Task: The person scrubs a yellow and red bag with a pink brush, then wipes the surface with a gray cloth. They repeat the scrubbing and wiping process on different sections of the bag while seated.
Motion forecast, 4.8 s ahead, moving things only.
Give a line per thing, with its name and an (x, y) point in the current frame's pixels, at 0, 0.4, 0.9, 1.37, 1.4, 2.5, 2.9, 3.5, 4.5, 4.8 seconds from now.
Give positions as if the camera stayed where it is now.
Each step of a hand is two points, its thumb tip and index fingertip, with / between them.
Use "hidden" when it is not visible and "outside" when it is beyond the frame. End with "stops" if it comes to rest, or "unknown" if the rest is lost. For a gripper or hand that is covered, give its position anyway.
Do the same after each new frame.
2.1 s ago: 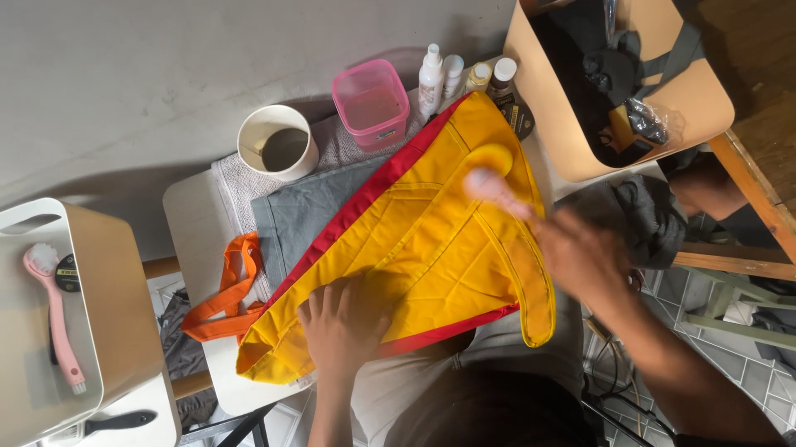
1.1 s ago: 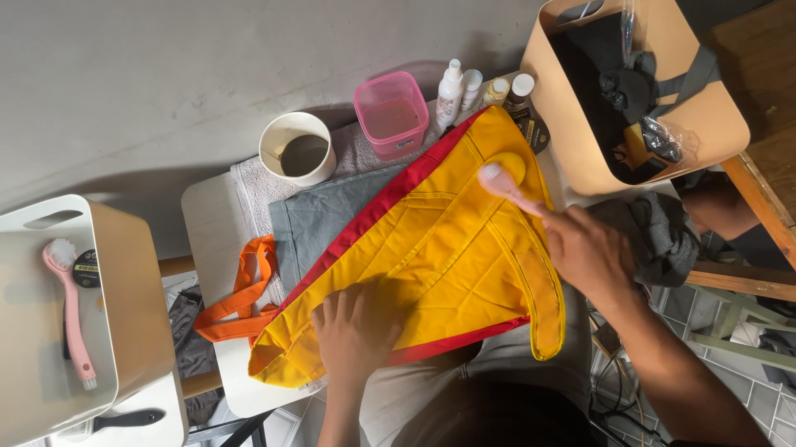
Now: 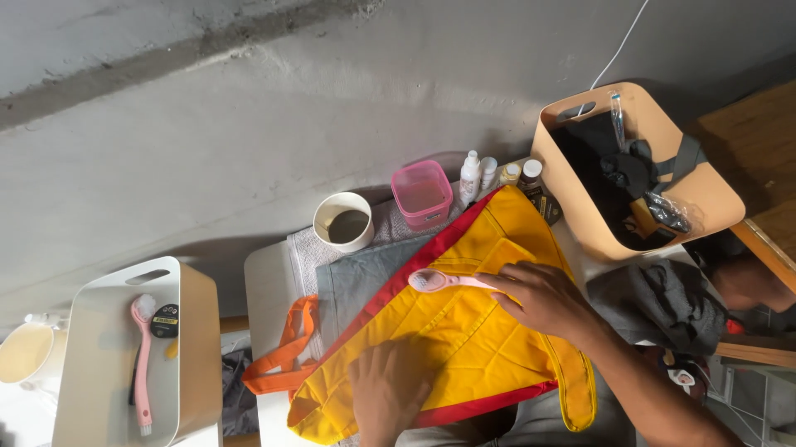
pink scrub brush: (463, 282) (471, 297) (502, 304) (469, 362) (481, 350) (449, 198) (456, 196) stops
gray cloth: (657, 304) (657, 304) (657, 304) (657, 304) (657, 304) (657, 304) (657, 304) (447, 331) (460, 325) (520, 262)
yellow and red bag: (448, 325) (449, 326) (450, 332) (456, 311) (456, 310) (458, 322) (450, 320) (455, 314) (451, 310) (446, 318)
left hand: (430, 376)/(407, 340) (432, 383)/(412, 336) (415, 367)/(411, 344) (422, 381)/(385, 346) (421, 384)/(386, 347) (425, 383)/(388, 348) (425, 381)/(387, 350) (416, 391)/(393, 351) (421, 376)/(392, 342) (425, 375)/(392, 346)
right hand: (500, 295)/(479, 277) (509, 311)/(494, 292) (530, 325)/(513, 301) (500, 383)/(482, 362) (510, 375)/(493, 354) (479, 208)/(472, 182) (613, 331)/(653, 293) (411, 396)/(411, 361) (451, 358)/(440, 350) (519, 281)/(508, 258)

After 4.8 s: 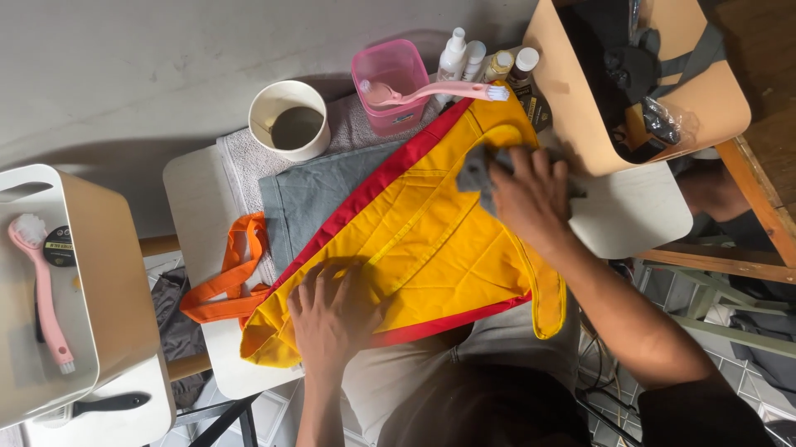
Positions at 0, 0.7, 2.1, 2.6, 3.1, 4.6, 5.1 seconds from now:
gray cloth: (500, 174) (506, 196) (506, 196) (508, 197) (509, 197) (413, 242) (491, 177)
left hand: (393, 296)/(356, 267) (382, 307)/(354, 268) stops
right hand: (495, 195)/(486, 169) (496, 208)/(506, 191) (498, 208)/(507, 193) (498, 209)/(506, 193) (499, 206)/(508, 192) (404, 284)/(389, 266) (486, 200)/(469, 180)

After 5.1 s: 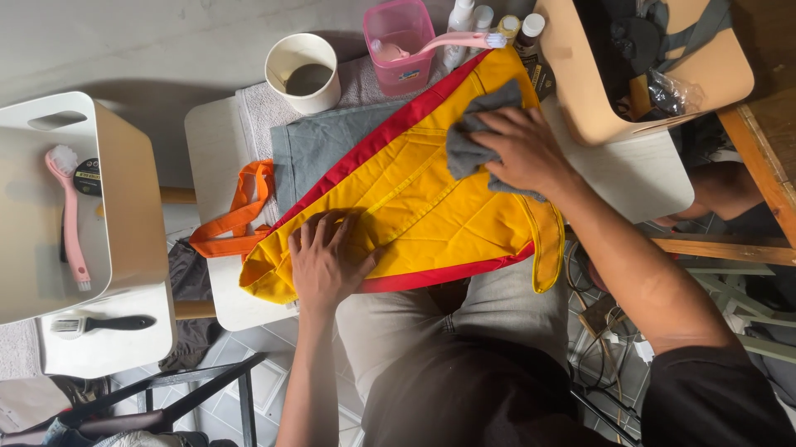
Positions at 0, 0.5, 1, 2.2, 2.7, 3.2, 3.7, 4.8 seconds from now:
gray cloth: (491, 137) (397, 191) (434, 164) (482, 119) (439, 191) (593, 122) (739, 226) (630, 181)
left hand: (378, 252)/(356, 217) (377, 252)/(352, 221) (378, 249)/(356, 217) (378, 251)/(357, 215) (377, 248)/(360, 213) (386, 242)/(360, 214) (385, 240)/(360, 204) (420, 260)/(404, 217)
right hand: (485, 159)/(470, 138) (409, 206)/(386, 190) (446, 198)/(421, 177) (496, 153)/(484, 118) (444, 215)/(414, 191) (620, 140)/(622, 134) (787, 269)/outside (572, 143)/(568, 120)

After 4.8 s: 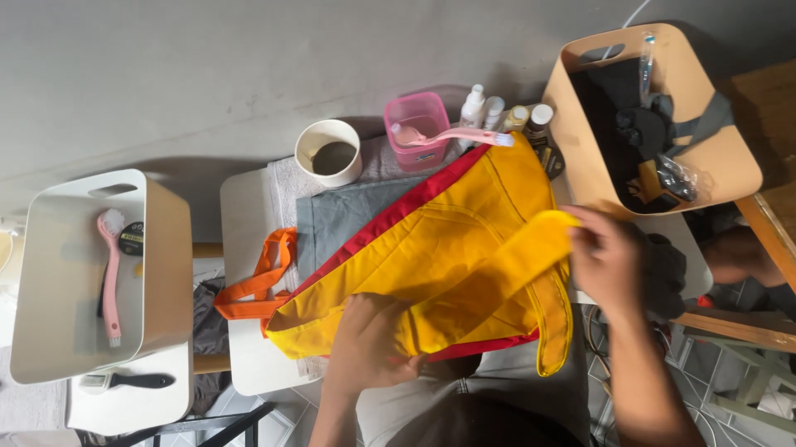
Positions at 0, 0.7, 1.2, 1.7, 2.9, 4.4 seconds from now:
yellow strap pad: (485, 283) (461, 317) (516, 302) (539, 291) (720, 232) (609, 169)
left hand: (428, 351)/(414, 304) (307, 339)/(302, 321) (327, 339)/(310, 319) (314, 334)/(304, 318) (309, 326)/(298, 315) (292, 334)/(292, 317)
right hand: (579, 232)/(574, 210) (364, 374)/(327, 318) (500, 336)/(469, 296) (549, 310)/(525, 266) (703, 255)/(737, 201) (595, 193)/(653, 126)

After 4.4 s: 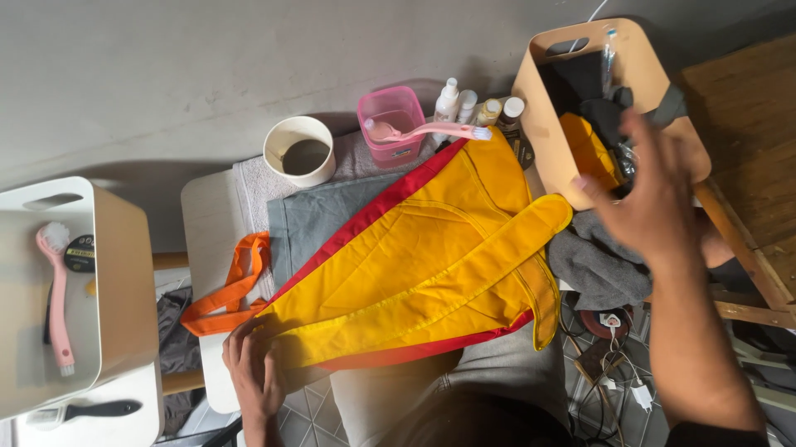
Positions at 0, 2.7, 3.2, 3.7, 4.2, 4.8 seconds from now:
pink scrub brush: (427, 128) (427, 128) (420, 135) (433, 109) (432, 139) (432, 144)
left hand: (271, 344)/(271, 327) (412, 338)/(361, 290) stops
right hand: (572, 185)/(624, 117) (515, 191)/(490, 158) (457, 134)/(421, 122) (485, 136)/(460, 102) (471, 168)/(454, 137) (471, 174)/(454, 143)

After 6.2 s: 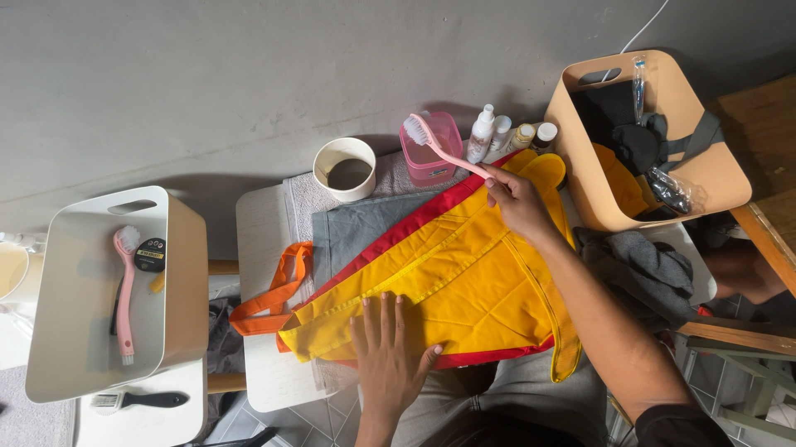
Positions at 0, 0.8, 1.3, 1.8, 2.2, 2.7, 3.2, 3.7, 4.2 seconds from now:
pink scrub brush: (458, 161) (463, 167) (466, 175) (478, 284) (499, 271) (486, 290) (503, 278) (539, 252) (563, 229)
right hand: (488, 181)/(479, 165) (484, 193)/(465, 197) (489, 197)/(473, 206) (514, 314)/(503, 289) (534, 313)/(527, 291) (530, 322)/(520, 303) (540, 315)/(531, 295) (569, 296)/(565, 274) (585, 278)/(586, 254)

